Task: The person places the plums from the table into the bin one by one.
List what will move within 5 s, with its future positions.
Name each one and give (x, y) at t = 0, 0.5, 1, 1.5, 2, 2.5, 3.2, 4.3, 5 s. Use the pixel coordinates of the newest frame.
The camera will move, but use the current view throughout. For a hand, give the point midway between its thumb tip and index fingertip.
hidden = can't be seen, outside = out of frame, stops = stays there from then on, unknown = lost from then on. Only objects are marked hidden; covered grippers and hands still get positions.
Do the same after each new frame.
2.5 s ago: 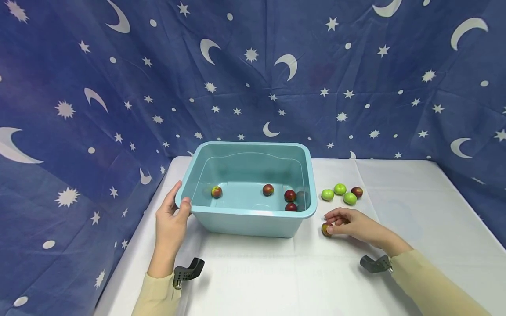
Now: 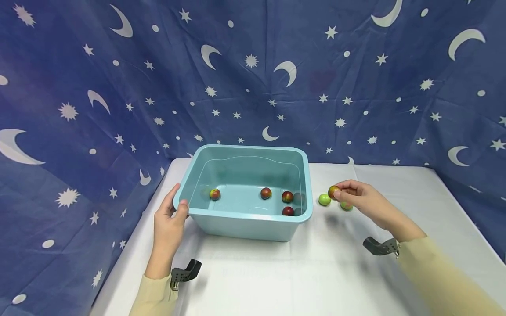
red-yellow plum: (334, 192) (320, 163) (299, 153) (271, 154) (255, 166) (252, 174) (263, 203) stops
right hand: (333, 192) (322, 162) (303, 150) (273, 152) (259, 165) (257, 173) (257, 171) (333, 163) (356, 187)

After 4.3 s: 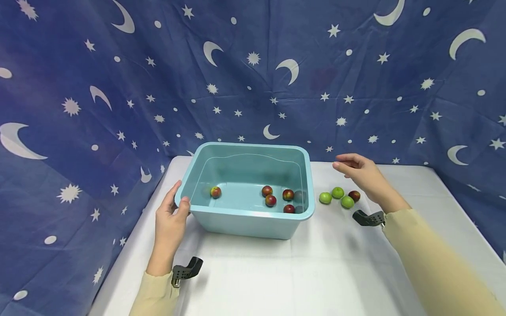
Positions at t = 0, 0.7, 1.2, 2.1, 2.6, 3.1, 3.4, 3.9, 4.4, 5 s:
dark red plum: (354, 196) (354, 196) (353, 196) (354, 195) (356, 193) (356, 183) (351, 172) (332, 149) (300, 142) (271, 150)
right hand: (334, 161) (356, 186) (353, 193) (354, 194) (357, 191) (357, 181) (352, 170) (332, 147) (299, 140) (269, 151)

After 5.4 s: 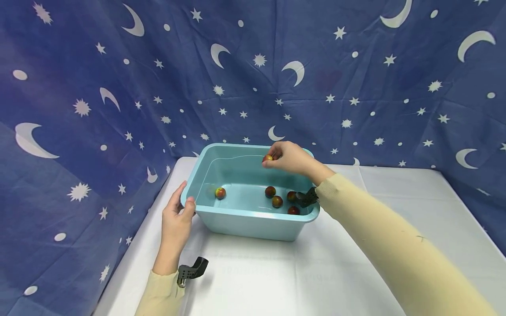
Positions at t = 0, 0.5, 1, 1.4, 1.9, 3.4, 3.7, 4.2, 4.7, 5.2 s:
dark red plum: (268, 160) (266, 165) (265, 168) (241, 209) hidden hidden hidden hidden hidden hidden
right hand: (265, 163) (264, 167) (263, 167) (280, 149) (316, 154) (350, 200) stops

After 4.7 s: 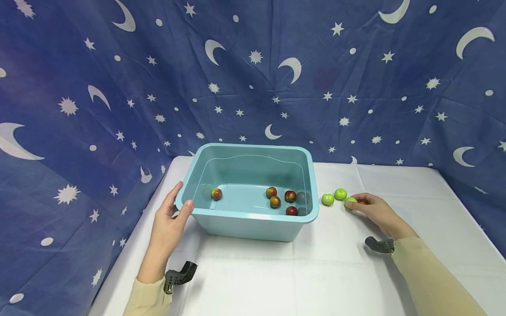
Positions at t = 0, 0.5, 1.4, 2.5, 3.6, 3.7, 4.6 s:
green plum: (350, 204) (352, 202) (348, 172) (296, 141) (259, 165) (258, 167) (260, 197)
right hand: (348, 201) (350, 200) (346, 170) (294, 140) (255, 165) stops

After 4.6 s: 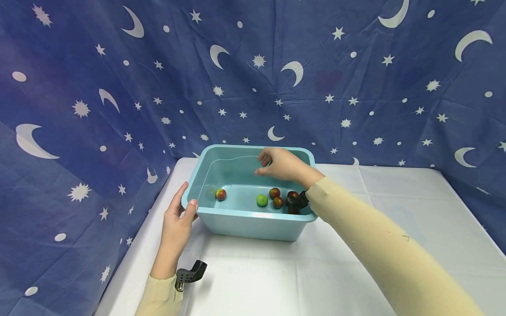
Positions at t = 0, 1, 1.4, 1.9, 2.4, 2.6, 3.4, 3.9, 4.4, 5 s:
green plum: (342, 194) (342, 194) (342, 194) (342, 194) (342, 195) (342, 194) (344, 194) (347, 186) (337, 168) (324, 154)
right hand: (256, 168) (314, 155) (332, 168) (342, 182) (341, 190) (340, 191) (341, 191) (343, 184) (334, 168) (320, 153)

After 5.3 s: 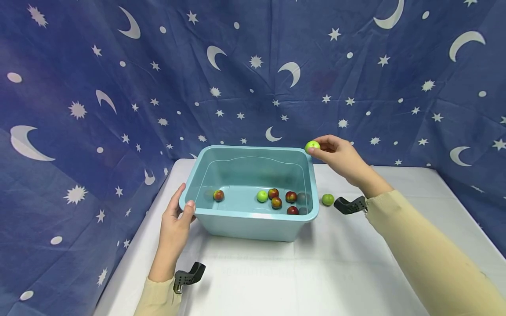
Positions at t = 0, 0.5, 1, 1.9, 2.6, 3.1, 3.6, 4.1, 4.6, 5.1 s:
green plum: (312, 147) (294, 146) (280, 154) (270, 165) (245, 197) stops
right hand: (309, 148) (292, 146) (276, 154) (267, 166) (282, 153) (315, 151) (325, 168) (327, 184) (327, 192) (326, 196)

